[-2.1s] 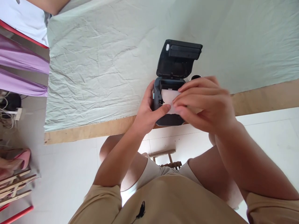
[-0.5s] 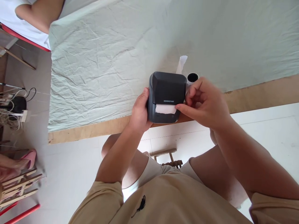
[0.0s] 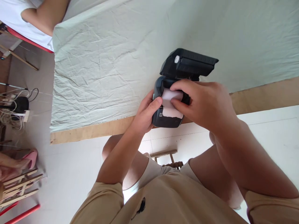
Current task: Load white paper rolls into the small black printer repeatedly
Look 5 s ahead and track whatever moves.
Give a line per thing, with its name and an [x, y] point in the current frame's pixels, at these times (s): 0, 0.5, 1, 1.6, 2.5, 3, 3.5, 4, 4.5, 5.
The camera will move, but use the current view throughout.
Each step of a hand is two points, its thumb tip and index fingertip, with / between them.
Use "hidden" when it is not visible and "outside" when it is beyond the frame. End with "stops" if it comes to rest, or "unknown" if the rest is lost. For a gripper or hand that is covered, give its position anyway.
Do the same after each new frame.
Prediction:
thick white paper roll with small core: [172, 98] [253, 59] [222, 71] stops
thin white paper roll with wide black core: [193, 82] [193, 82] [193, 82] [193, 83] [192, 87] [192, 84] [173, 92] [170, 99] [168, 111] [168, 110]
left hand: [161, 92]/[168, 95] [157, 89]/[165, 92] [160, 90]/[164, 93] [159, 89]/[163, 94] [157, 88]/[163, 93] [157, 87]/[164, 92] [160, 87]/[165, 90] [172, 103]/[162, 85] [163, 94]/[162, 88] [153, 83]/[162, 92]
right hand: [176, 98]/[175, 95] [237, 53]/[234, 50] [205, 80]/[214, 69] [186, 91]/[186, 75] [189, 95]/[183, 78] [190, 93]/[189, 75] [182, 93]/[176, 95] [188, 92]/[200, 56] [174, 102]/[173, 77] [176, 99]/[172, 76]

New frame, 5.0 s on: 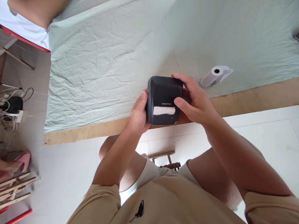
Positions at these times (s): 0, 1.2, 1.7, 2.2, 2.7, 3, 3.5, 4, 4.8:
thick white paper roll with small core: [213, 75] [213, 75] [213, 75] [213, 75] [213, 75] [215, 74] [205, 73] [165, 96] [168, 111]
thin white paper roll with wide black core: [164, 111] [169, 100] [199, 84] [201, 83] [188, 87] stops
left hand: [149, 84]/[159, 93] [159, 94]/[164, 94] [154, 87]/[157, 92] [155, 89]/[157, 90] [158, 91]/[158, 91] [156, 90]/[158, 91] [153, 90]/[158, 91] [154, 89]/[161, 91] [168, 108]/[155, 84]
right hand: [172, 100]/[168, 78] [175, 103]/[168, 99] [198, 91]/[192, 80] [184, 81]/[191, 85] [207, 79]/[206, 66] [203, 83]/[210, 63] [193, 84]/[206, 67] [174, 94]/[166, 103] [189, 94]/[196, 109]

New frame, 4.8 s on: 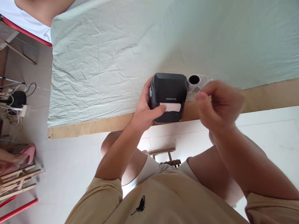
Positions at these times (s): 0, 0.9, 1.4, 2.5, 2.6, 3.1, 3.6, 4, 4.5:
thick white paper roll with small core: [171, 107] [168, 107] [170, 96] [244, 64] [235, 67] [228, 68] stops
left hand: [171, 104]/[158, 79] [146, 78]/[163, 86] [155, 81]/[165, 86] [155, 85]/[165, 91] stops
right hand: [194, 90]/[201, 106] [177, 102]/[194, 106] [196, 83]/[209, 91] [183, 87]/[188, 71] [184, 87]/[190, 69] [184, 96]/[184, 77] [186, 95]/[186, 81] [184, 93]/[184, 81] [184, 92]/[182, 75]

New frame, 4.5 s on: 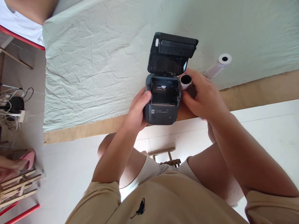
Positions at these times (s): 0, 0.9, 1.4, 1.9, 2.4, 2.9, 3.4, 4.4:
thin white paper roll with wide black core: [185, 82] [164, 93] [164, 100] [162, 110] [163, 110] [161, 110] [161, 109] [163, 97]
left hand: [146, 86]/[158, 91] [152, 89]/[157, 88] [163, 98]/[157, 83] [156, 90]/[158, 86] [153, 87]/[158, 84] [141, 78]/[157, 88] [139, 80]/[155, 86] [145, 86]/[160, 97]
right hand: [179, 91]/[176, 74] [173, 88]/[167, 95] [186, 86]/[190, 54] [166, 99]/[165, 76] [166, 98]/[164, 75] [168, 100]/[165, 74] [166, 105]/[166, 76] [171, 98]/[171, 98]

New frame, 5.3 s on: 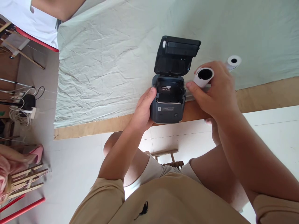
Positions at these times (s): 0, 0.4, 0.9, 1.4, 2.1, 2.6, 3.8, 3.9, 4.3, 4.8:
thick white paper roll with small core: [233, 63] [233, 63] [233, 63] [226, 68] [168, 92] [170, 101] [167, 107] [168, 108] [171, 99] [246, 53]
thin white paper roll with wide black core: [203, 77] [193, 80] stops
left hand: [152, 80]/[166, 89] [156, 81]/[165, 93] [156, 81]/[165, 94] [156, 79]/[166, 92] [161, 86]/[165, 89] [169, 106]/[163, 82] [143, 86]/[157, 90] [142, 83]/[162, 88] [162, 90]/[167, 92] [158, 88]/[164, 93]
right hand: [187, 82]/[193, 78] [190, 87]/[188, 73] [228, 72]/[236, 46] [219, 76]/[227, 47] [180, 85]/[168, 88] [193, 82]/[194, 54] [171, 107]/[192, 101] [173, 101]/[194, 99] [179, 91]/[177, 93] [240, 49]/[211, 47]

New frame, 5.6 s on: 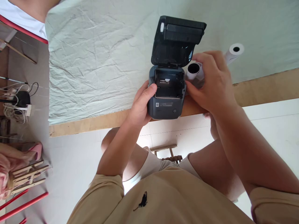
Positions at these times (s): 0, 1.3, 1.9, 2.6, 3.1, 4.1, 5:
thin white paper roll with wide black core: [193, 71] [168, 92] [167, 102] [165, 100] [170, 88] [214, 61] [197, 69]
left hand: [153, 78]/[163, 82] [169, 98]/[162, 77] [163, 84]/[162, 81] [144, 70]/[159, 82] [163, 84]/[167, 88] [157, 79]/[163, 88] [158, 79]/[163, 88]
right hand: [187, 83]/[188, 62] [199, 75]/[208, 35] [172, 90]/[171, 66] [173, 94]/[178, 70] [179, 83]/[175, 85] [191, 66]/[202, 68] [220, 69]/[226, 44]

